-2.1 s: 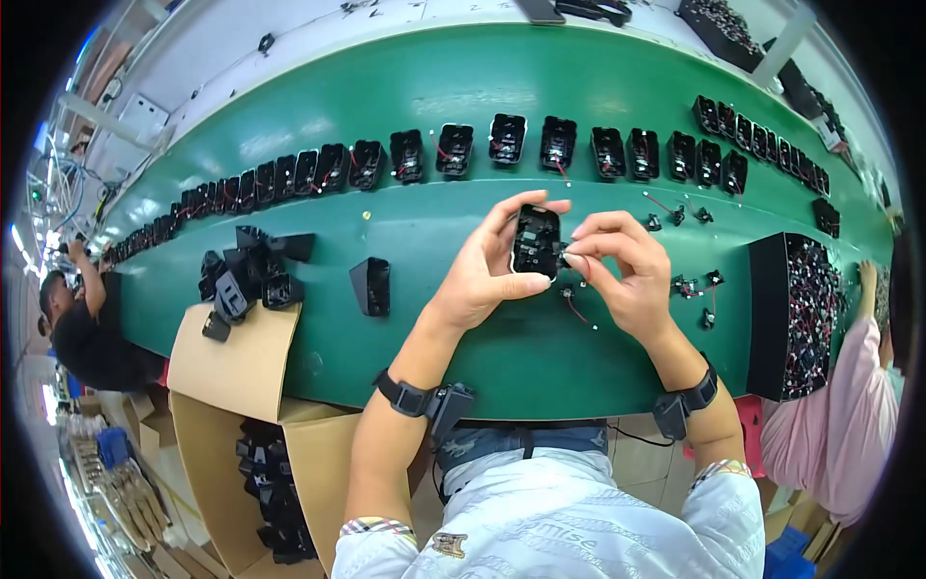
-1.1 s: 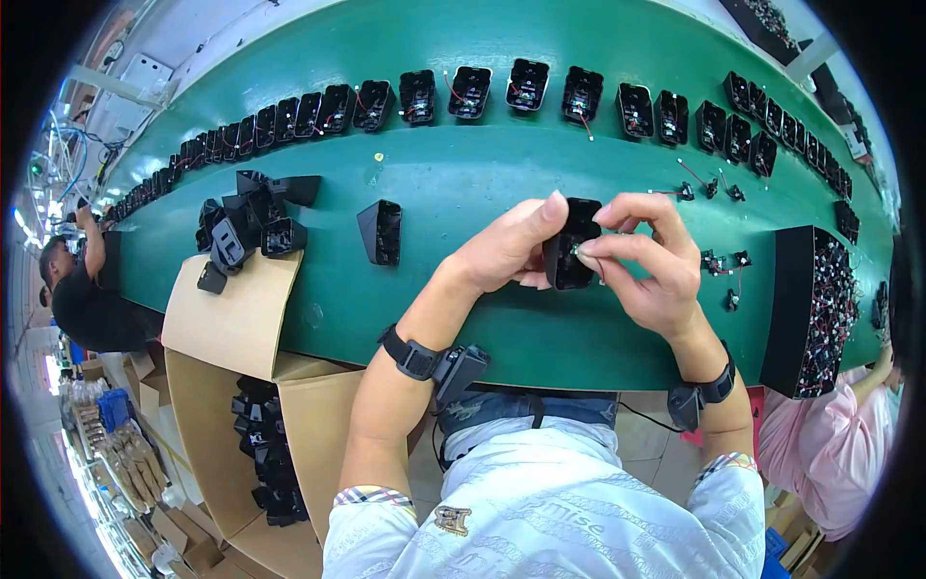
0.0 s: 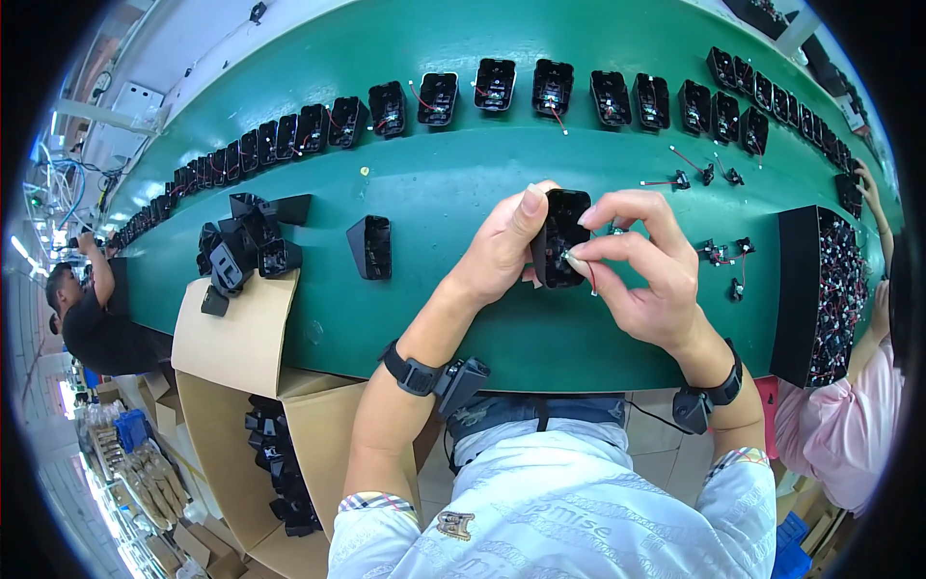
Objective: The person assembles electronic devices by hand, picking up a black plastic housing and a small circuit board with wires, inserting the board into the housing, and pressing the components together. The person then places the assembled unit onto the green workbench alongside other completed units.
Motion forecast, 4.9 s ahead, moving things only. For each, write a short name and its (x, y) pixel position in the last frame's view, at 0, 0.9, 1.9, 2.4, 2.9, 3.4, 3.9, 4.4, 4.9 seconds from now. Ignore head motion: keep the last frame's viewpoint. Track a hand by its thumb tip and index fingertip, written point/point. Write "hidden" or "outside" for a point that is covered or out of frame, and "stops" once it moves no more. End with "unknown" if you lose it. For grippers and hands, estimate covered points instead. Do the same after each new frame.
black plastic housing: (561, 237) (575, 233) (597, 246) (627, 210) (643, 208) (664, 244) (671, 245) (681, 249) (689, 249)
left hand: (524, 181)/(572, 216) (562, 179)/(585, 221) (570, 194)/(610, 209) (579, 166)/(599, 236) (633, 211)/(600, 221) (659, 280)/(657, 203) (666, 272)/(664, 207) (673, 275)/(672, 209) (676, 270)/(688, 206)
right hand: (586, 260)/(588, 250) (591, 260)/(589, 250) (603, 270)/(602, 257) (665, 239)/(638, 222) (693, 222)/(629, 204) (706, 253)/(669, 246) (714, 255)/(678, 241) (722, 256)/(688, 228) (713, 282)/(702, 232)

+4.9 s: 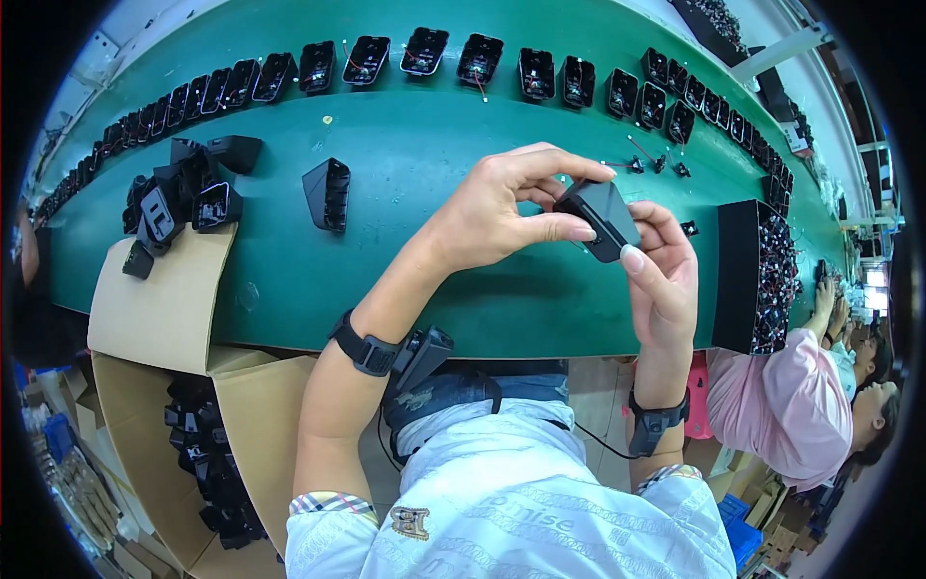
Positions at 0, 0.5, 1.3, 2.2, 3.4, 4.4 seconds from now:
black plastic housing: (599, 219) (605, 204) (578, 183) (583, 205) (606, 190) (613, 233)
left hand: (583, 237)/(602, 177) (597, 203)/(603, 149) (543, 136)/(590, 108) (597, 173)/(592, 164) (599, 246)/(597, 145) (614, 296)/(607, 175)
right hand: (622, 251)/(616, 205) (626, 237)/(639, 191) (595, 235)/(618, 197) (581, 228)/(583, 217) (608, 219)/(604, 187) (612, 260)/(606, 239)

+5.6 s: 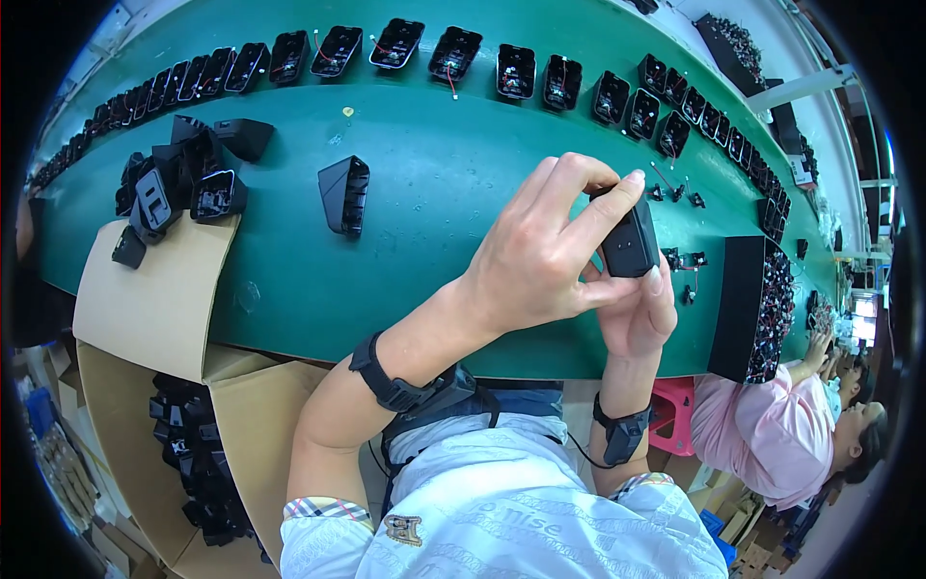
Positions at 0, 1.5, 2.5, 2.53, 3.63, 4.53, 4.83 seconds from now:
black plastic housing: (628, 234) (709, 150) stops
black plastic housing: (344, 195) (344, 195) (544, 184) (547, 180) (599, 204) (631, 213) (629, 222)
small circuit board with wires: (597, 238) (597, 238) (564, 229) (565, 228) (595, 213) hidden hidden
left hand: (622, 271)/(638, 180) (506, 157)/(497, 117) (547, 232)/(541, 133) (552, 230)/(547, 129) (579, 241)/(622, 158) (624, 256)/(610, 172) (623, 262)/(609, 180)
right hand: (653, 274)/(612, 212) (700, 198)/(706, 181) (571, 231)/(572, 224) (570, 231)/(572, 224) (589, 224)/(598, 211) (664, 220)/(603, 202) (660, 216)/(604, 204)

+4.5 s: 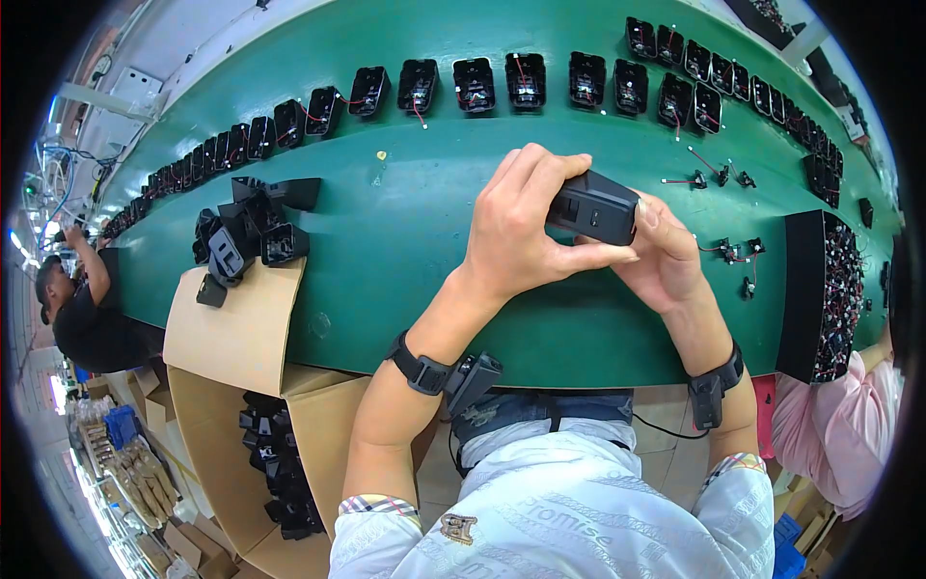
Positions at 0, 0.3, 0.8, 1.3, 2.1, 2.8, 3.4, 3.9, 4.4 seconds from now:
black plastic housing: (593, 208) (592, 219) (599, 234) (747, 113) (731, 122) stops
black plastic housing: (298, 193) (298, 193) (298, 193) (298, 193) (289, 187) (281, 181) (604, 232) (596, 233) (607, 227)
small circuit board with wires: (697, 179) (697, 179) (697, 179) (697, 179) (710, 181) (680, 196) (648, 236) (636, 246) (647, 231)
left hand: (620, 250)/(581, 168) (621, 256)/(582, 176) (621, 281)/(597, 189) (603, 210)/(576, 149) (344, 137)/(312, 124) (329, 170)/(297, 157) (601, 230)/(610, 158) (593, 195)/(620, 187) (606, 280)/(634, 175)
right hand: (644, 205)/(587, 199) (645, 201)/(589, 201) (642, 218)/(591, 218) (737, 139)/(749, 128) (717, 182)/(720, 163) (690, 176)/(670, 154) (648, 241)/(652, 224) (641, 249)/(642, 233) (652, 232)/(659, 224)

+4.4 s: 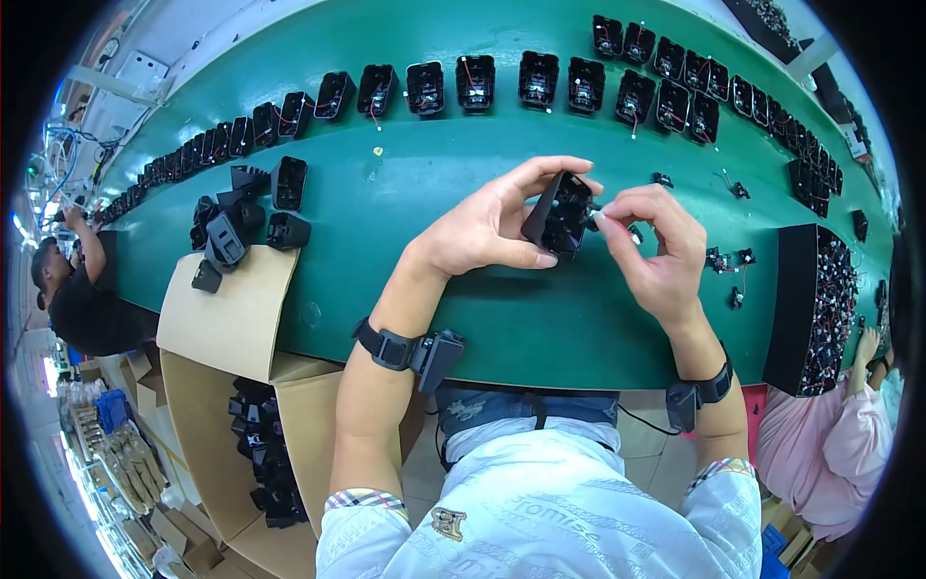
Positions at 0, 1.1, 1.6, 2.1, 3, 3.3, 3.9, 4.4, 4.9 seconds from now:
black plastic housing: (558, 216) (593, 220) (607, 242) (623, 238) (606, 242) (618, 216) (615, 222) (627, 208) (730, 133)
small circuit board with wires: (590, 216) (592, 205) (592, 233) (589, 234) (576, 260) hidden hidden hidden hidden
left hand: (557, 266)/(590, 167) (580, 273)/(605, 170) (572, 294)/(610, 193) (571, 242)/(612, 201) (532, 157)/(606, 205) (568, 167)/(611, 216) (615, 206)/(616, 199) (613, 195)/(600, 197) (583, 177)/(572, 183)
right hand: (608, 222)/(613, 213) (610, 221)/(612, 198) (607, 235)/(583, 195) (603, 241)/(580, 205) (582, 287)/(603, 244) (597, 272)/(608, 237) (649, 275)/(615, 238) (640, 250)/(634, 224) (718, 157)/(727, 142)

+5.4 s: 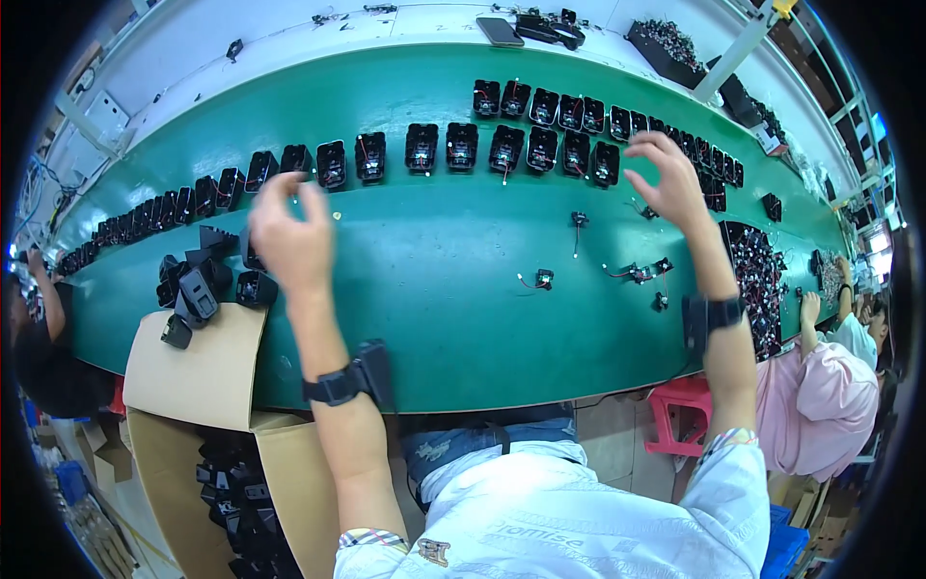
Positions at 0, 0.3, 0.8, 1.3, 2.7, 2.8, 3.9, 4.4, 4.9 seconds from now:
black plastic housing: (253, 250) (268, 235) (494, 256) (513, 247) (530, 271) (531, 270) (535, 280) (534, 267) (534, 271)
small circuit board with wires: (579, 220) (580, 216) (538, 231) (540, 243) hidden hidden hidden hidden hidden
left hand: (316, 194)/(302, 187) (299, 231)/(268, 209) (499, 288)/(499, 221) (530, 292)/(508, 205) (555, 328)/(538, 234) (556, 328)/(539, 233) (567, 317)/(540, 252) (573, 304)/(539, 233) (569, 307)/(541, 233)
right hand: (621, 186)/(617, 161) (586, 225)/(574, 211) (548, 230)/(534, 220) (542, 258)/(542, 242) (541, 292)/(541, 276) (542, 293)/(542, 277) (539, 297)/(539, 291) (543, 281)/(536, 273) (537, 284)/(536, 280)

